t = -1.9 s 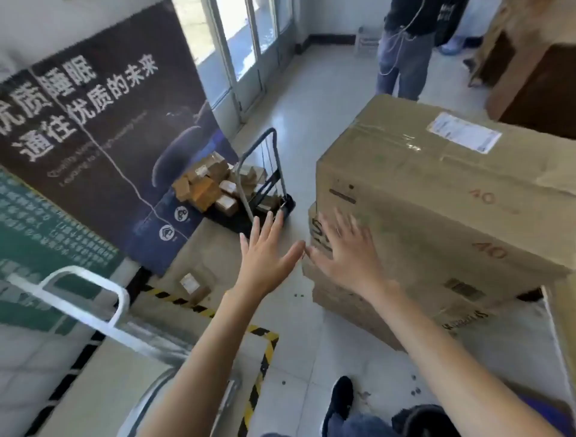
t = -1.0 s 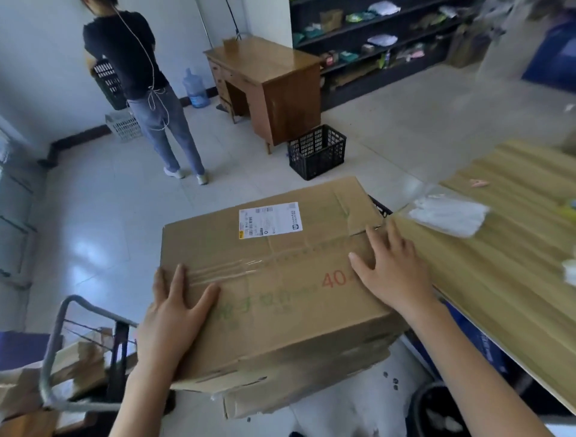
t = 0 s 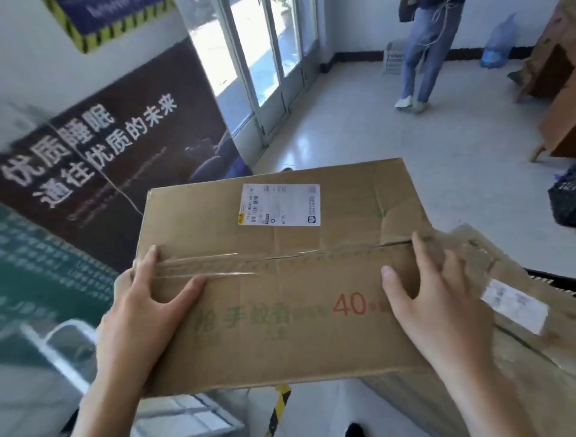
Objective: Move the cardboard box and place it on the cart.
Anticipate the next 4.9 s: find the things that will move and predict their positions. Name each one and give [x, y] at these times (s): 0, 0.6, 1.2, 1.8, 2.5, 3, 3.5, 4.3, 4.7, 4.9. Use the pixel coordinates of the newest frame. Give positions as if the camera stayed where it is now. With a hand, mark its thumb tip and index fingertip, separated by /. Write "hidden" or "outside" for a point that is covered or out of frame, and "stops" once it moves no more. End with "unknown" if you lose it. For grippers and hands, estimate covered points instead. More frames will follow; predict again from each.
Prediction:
cardboard box with red 40 print: [284, 266] outside outside outside outside outside [73, 415] stops
left hand: [199, 277]/[155, 244] outside outside outside outside outside outside outside outside outside
right hand: [388, 268]/[417, 232] outside/[71, 410] outside outside/[37, 408] [133, 423]/[137, 398] outside/[138, 436] [107, 417]/[110, 394] outside/[47, 432] outside outside

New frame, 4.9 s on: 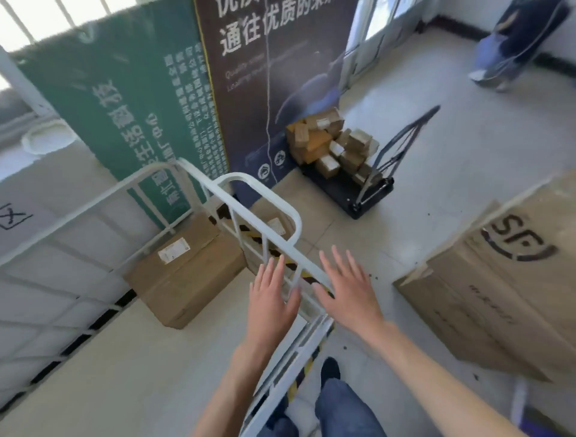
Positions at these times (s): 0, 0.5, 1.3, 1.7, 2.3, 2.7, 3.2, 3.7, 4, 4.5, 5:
worn, heavily taped cardboard box: [527, 243] [527, 243] [527, 243] [543, 267] [513, 230] [412, 199] [273, 291] [182, 326] [179, 344] [213, 343] [230, 328]
left hand: [298, 283]/[282, 253] [544, 286]/[528, 254] outside [574, 212]/[539, 183] [545, 188]/[503, 168] [454, 209]/[391, 206] outside outside outside [158, 396]/[138, 422] [217, 373]/[189, 380]
right hand: [315, 281]/[322, 248] [559, 311]/outside outside outside outside outside [411, 235]/[414, 199] [278, 257]/[279, 219] [249, 286]/[256, 250] [248, 304]/[257, 276] [259, 331]/[254, 305]

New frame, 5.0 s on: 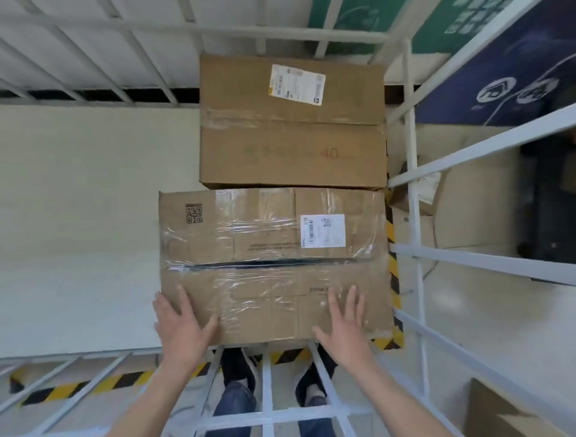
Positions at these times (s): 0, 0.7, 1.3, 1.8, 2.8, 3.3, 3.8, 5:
worn, heavily taped cardboard box: [275, 264] [282, 263] [227, 263] stops
left hand: [216, 314]/[177, 286] [244, 307]/[211, 271] outside unknown
right hand: [313, 325]/[339, 284] [337, 314]/[352, 277] outside unknown

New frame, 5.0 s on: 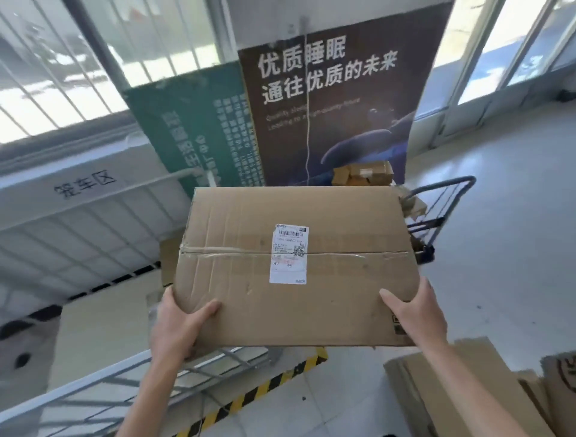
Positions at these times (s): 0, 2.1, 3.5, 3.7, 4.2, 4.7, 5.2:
smooth cardboard box with QR code: [295, 259] [67, 280] [70, 301] [95, 295] [103, 301] [102, 302] [120, 291]
left hand: [220, 301]/[175, 287] [13, 313]/outside unknown
right hand: [382, 292]/[404, 282] [101, 268]/[121, 257] [113, 290]/[130, 280] [128, 285]/[145, 275] [139, 300]/[146, 289] [134, 310]/[147, 293] [143, 309]/[139, 296]

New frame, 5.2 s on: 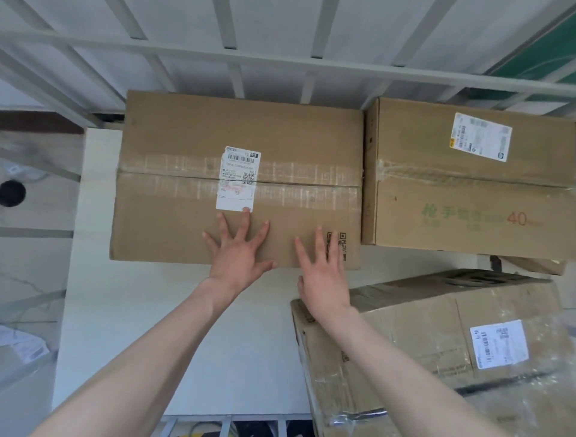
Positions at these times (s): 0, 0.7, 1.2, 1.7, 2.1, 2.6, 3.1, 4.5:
worn, heavily taped cardboard box: [455, 383] [455, 383] [470, 411] [439, 400] [285, 381] [223, 368] [239, 376] [239, 376]
left hand: [278, 262]/[267, 220] [277, 275]/[262, 237] [371, 420]/[333, 381] [315, 364]/[300, 348] [167, 349]/[148, 337] [174, 352]/[112, 323] [201, 376]/[174, 327] unknown
right hand: [304, 272]/[299, 232] [321, 280]/[316, 244] [490, 376]/[535, 343] [490, 384]/[539, 359] [371, 397]/[396, 351] [309, 390]/[334, 341] [411, 425]/[428, 370] unknown

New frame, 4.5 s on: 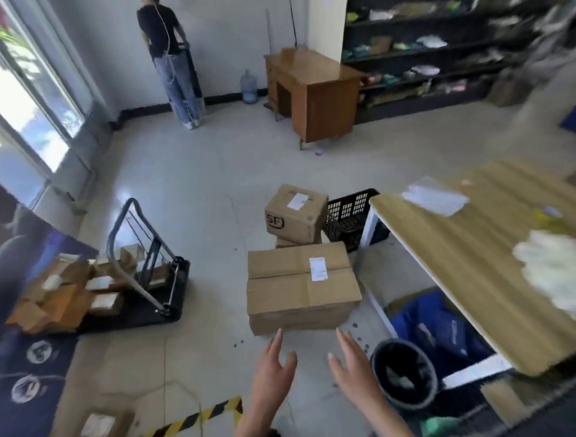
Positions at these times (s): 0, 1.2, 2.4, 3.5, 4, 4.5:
cardboard box with brown cross tape: [301, 279] [296, 263] [155, 301] outside outside outside
left hand: [293, 350]/[278, 328] [263, 272]/[248, 275] [98, 422]/outside unknown
right hand: [329, 352]/[337, 326] [336, 268]/[353, 262] [210, 237]/[212, 235] outside outside outside

